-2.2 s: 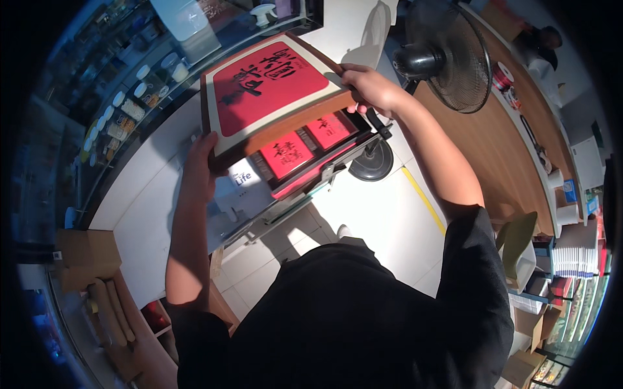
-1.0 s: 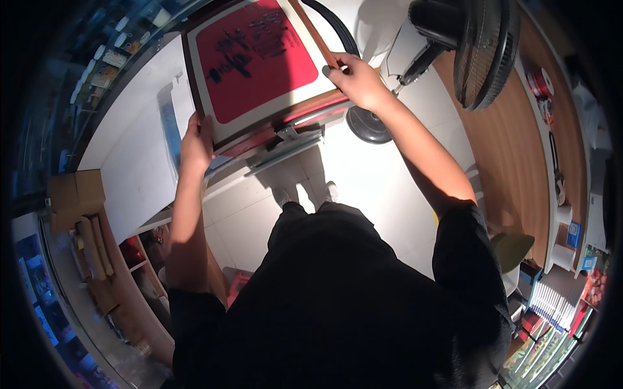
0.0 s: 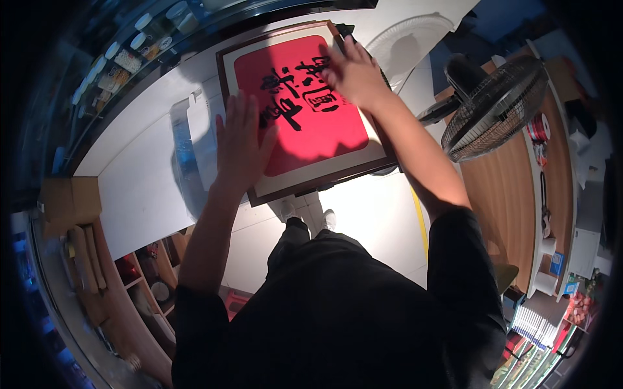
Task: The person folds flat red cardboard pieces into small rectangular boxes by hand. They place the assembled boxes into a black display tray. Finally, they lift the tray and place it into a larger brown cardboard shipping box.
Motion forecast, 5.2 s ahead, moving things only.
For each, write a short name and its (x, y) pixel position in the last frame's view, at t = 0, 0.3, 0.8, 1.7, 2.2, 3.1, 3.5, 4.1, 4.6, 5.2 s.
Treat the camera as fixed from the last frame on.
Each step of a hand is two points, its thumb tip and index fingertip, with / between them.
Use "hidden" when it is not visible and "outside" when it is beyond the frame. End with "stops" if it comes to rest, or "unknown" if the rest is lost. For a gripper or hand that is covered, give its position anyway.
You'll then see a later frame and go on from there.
red gift box lid with calligraphy: (302, 107) (310, 104) (338, 121) (333, 175) hidden hidden hidden hidden hidden hidden
left hand: (273, 130)/(249, 98) (279, 127)/(263, 96) (290, 193)/(294, 157) (346, 213)/(357, 199) (333, 277)/(327, 276) (456, 352)/(454, 350) (451, 325)/(450, 323) (479, 357)/(478, 356) (476, 362)/(475, 361) (481, 364)/(482, 362)
right hand: (329, 70)/(332, 47) (330, 107)/(338, 75) (358, 149)/(379, 128) (334, 335)/(330, 334) (333, 338)/(329, 335) (396, 363)/(395, 361) (435, 382)/(433, 379) outside/(423, 388) (468, 386)/(465, 385) (484, 377)/(487, 379)

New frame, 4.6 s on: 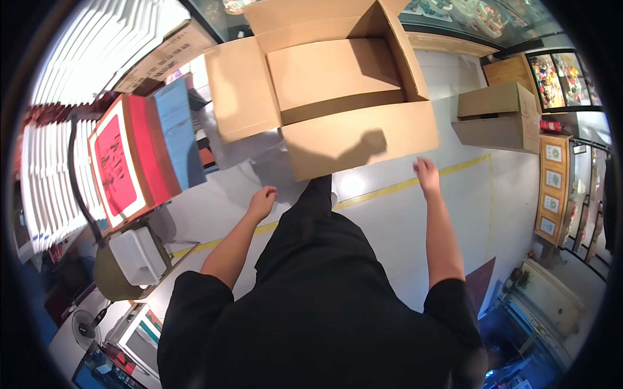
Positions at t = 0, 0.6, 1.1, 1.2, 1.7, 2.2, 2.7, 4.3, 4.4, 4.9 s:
large brown cardboard shipping box: (331, 88) (331, 88) (373, 77) (369, 87) (367, 95) (368, 88) (367, 74) (380, 36) stops
flat brown cardboard sheet: (333, 73) (333, 73) (337, 78) (337, 81) (355, 83) (331, 29) (355, 17) (300, 105) (282, 112) (303, 118)
left hand: (272, 193)/(275, 191) (331, 128)/(329, 121) (342, 109)/(338, 119) (337, 109)/(333, 123) (333, 95)/(336, 98) outside/(325, 1) (327, 7)/(339, 10) (329, 179)/(326, 172) (317, 177)/(314, 170) (324, 188)/(324, 185)
right hand: (416, 162)/(414, 163) (422, 83)/(437, 66) (462, 88)/(457, 69) (467, 91)/(464, 76) (433, 86)/(440, 87) (428, 78)/(429, 74) (424, 73)/(422, 71) (407, 105)/(397, 102) (396, 103)/(387, 101) (398, 102)/(391, 100)

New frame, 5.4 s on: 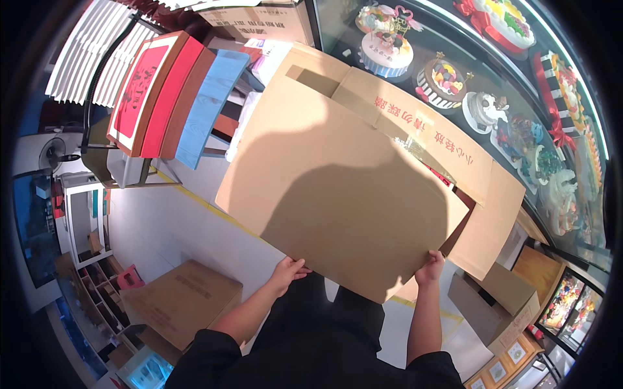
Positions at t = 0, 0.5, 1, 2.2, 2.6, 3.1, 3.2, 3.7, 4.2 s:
flat brown cardboard sheet: (336, 190) (352, 172) (287, 74) hidden hidden hidden hidden hidden hidden
left hand: (303, 259)/(306, 259) (307, 240)/(310, 240) (245, 226)/(248, 221) (241, 266)/(244, 256) (234, 273)/(235, 266) (238, 283)/(239, 278) (239, 284)/(240, 278) (254, 283)/(260, 279) (364, 198)/(365, 193)
right hand: (432, 250)/(427, 241) (467, 241)/(463, 235) (473, 218)/(470, 193) unknown

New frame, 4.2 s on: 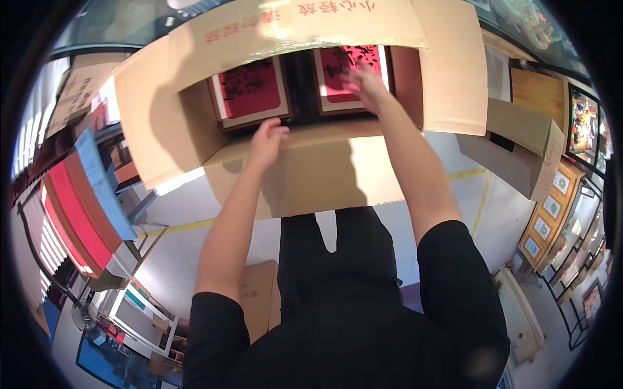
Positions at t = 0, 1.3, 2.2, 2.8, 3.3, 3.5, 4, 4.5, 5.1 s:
large brown cardboard shipping box: (302, 112) (310, 74) (298, 75) (310, 91) (314, 107) (314, 107) (314, 107) (314, 107) hidden
red gift box with black handle: (250, 89) (246, 76) (244, 77) (219, 88) (128, 235) (153, 308) (174, 281) (150, 273) (114, 289)
left hand: (279, 132)/(280, 124) (303, 68)/(288, 76) (229, 84)/(229, 91) (169, 102)/(168, 117) outside/(122, 384) outside (152, 352)/(160, 353) (133, 329)/(134, 319) (101, 323)/(104, 320)
right hand: (353, 70)/(356, 60) outside outside outside (376, 67)/(392, 38) (339, 169)/(335, 160) (209, 209)/(216, 218) (161, 205)/(172, 218) (105, 251)/(116, 259)

